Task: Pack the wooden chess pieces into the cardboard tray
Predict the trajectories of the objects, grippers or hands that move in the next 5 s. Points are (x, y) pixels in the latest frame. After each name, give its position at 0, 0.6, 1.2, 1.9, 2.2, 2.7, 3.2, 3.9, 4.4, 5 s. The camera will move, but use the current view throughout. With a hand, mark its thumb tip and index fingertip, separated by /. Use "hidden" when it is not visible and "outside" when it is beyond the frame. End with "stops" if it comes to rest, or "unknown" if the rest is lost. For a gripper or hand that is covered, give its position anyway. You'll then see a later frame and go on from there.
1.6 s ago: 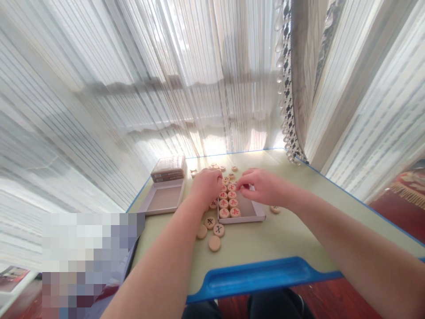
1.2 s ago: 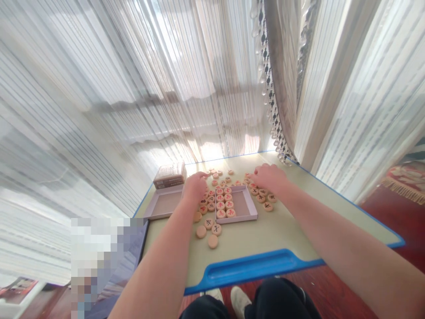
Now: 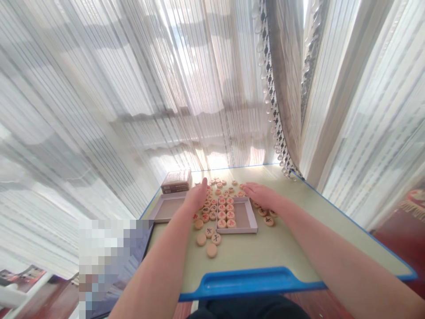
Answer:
cardboard tray: (236, 215) (236, 215) (236, 215) (236, 215) (236, 215) (236, 215) (236, 218) (236, 219) (241, 225) (242, 225)
right hand: (244, 188)/(241, 187) (244, 212)/(238, 203) (284, 208)/(277, 204) (281, 205)/(280, 203) (278, 205)/(279, 201) (269, 204)/(263, 201) (240, 203)/(232, 202) (245, 202)/(233, 206) (248, 204)/(239, 209) (242, 224)/(234, 228)

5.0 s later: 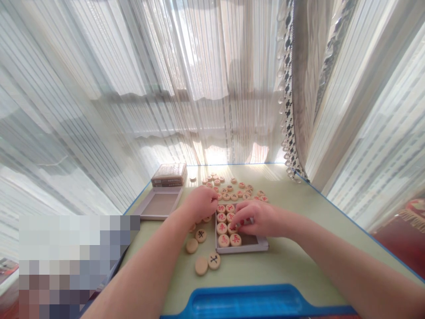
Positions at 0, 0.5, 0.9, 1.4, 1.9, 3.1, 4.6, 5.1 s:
left hand: (213, 202)/(212, 210) (214, 202)/(212, 210) (213, 203)/(212, 210) (214, 203)/(211, 209) (215, 203)/(212, 209) (218, 205)/(214, 210) (216, 194)/(217, 199) (222, 189)/(224, 195)
right hand: (242, 229)/(232, 233) (241, 221)/(232, 220) (237, 219)/(234, 220) (236, 212)/(233, 212) (237, 206)/(229, 204) (237, 207)/(230, 208) (237, 191)/(232, 193) (233, 192)/(229, 192)

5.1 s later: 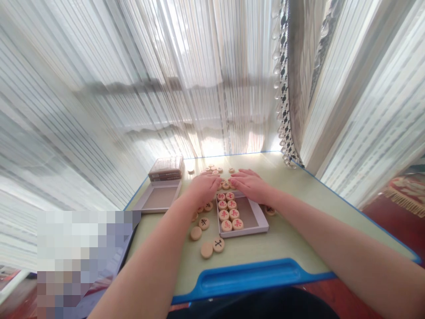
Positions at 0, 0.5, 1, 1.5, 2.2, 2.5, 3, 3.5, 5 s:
cardboard tray: (241, 214) (241, 214) (241, 214) (238, 214) (237, 217) (235, 220) stops
left hand: (220, 179)/(222, 185) (202, 168)/(206, 178) (206, 171)/(206, 183) (213, 185)/(211, 193) (207, 186)/(213, 190) (211, 187)/(217, 191) (209, 187)/(213, 194) (205, 182)/(208, 188) (207, 181)/(210, 188)
right hand: (231, 181)/(227, 182) (235, 182)/(231, 183) (233, 185)/(231, 189) (238, 184)/(234, 187) (244, 193)/(238, 197) (241, 195)/(235, 198) (241, 188)/(239, 190) (242, 191)/(243, 189) (245, 209)/(243, 204)

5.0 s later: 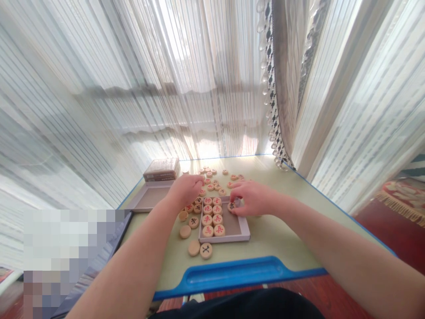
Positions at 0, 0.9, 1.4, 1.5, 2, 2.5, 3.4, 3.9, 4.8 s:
cardboard tray: (224, 220) (224, 220) (224, 220) (224, 220) (224, 218) (222, 216) (216, 211) stops
wooden chess piece with black character: (232, 206) (236, 200) (236, 200) (236, 199) (222, 199) stops
left hand: (199, 182)/(202, 189) (201, 182)/(202, 189) (201, 183)/(202, 190) (201, 183)/(201, 190) (198, 188)/(199, 197) (202, 193)/(198, 201) (196, 190)/(195, 198) (189, 186)/(189, 192) (188, 188)/(191, 186)
right hand: (234, 210)/(233, 205) (237, 205)/(233, 204) (237, 205)/(234, 204) (236, 203)/(234, 203) (249, 224)/(234, 185) (245, 236)/(226, 187) (238, 230)/(223, 196) (239, 230)/(224, 194) (225, 195)/(220, 187)

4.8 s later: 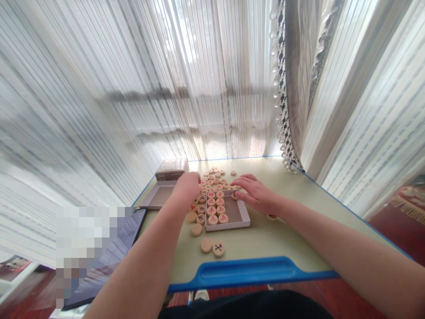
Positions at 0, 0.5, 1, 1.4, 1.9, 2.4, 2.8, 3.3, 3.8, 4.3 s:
wooden chess piece with black character: hidden (228, 184) (234, 184) (234, 186) (235, 184) (236, 202) stops
left hand: (198, 187)/(201, 185) (231, 182)/(227, 180) (236, 183)/(232, 181) (234, 186)/(232, 183) (235, 186)/(232, 182) (225, 185)/(225, 185) stops
right hand: (236, 195)/(230, 187) (235, 195)/(232, 188) (237, 190)/(233, 183) (237, 192)/(234, 184) (237, 191)/(234, 184) (235, 209)/(234, 203) (236, 209)/(232, 205) (238, 206)/(234, 202) stops

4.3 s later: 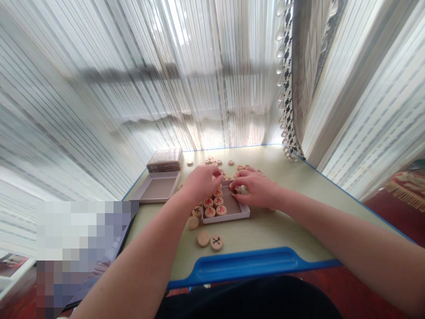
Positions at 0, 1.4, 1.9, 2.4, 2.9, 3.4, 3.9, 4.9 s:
left hand: (223, 176)/(222, 177) (228, 182)/(232, 185) (230, 185)/(232, 188) (230, 184)/(232, 187) (230, 183)/(233, 186) (228, 179)/(229, 186) (199, 159)/(203, 168) (199, 171)/(194, 176)
right hand: (236, 196)/(233, 193) (239, 185)/(236, 188) (239, 185)/(236, 187) (238, 186)/(235, 188) (239, 186)/(235, 189) (238, 194)/(235, 195) (238, 193)/(234, 192) (241, 224)/(221, 183)

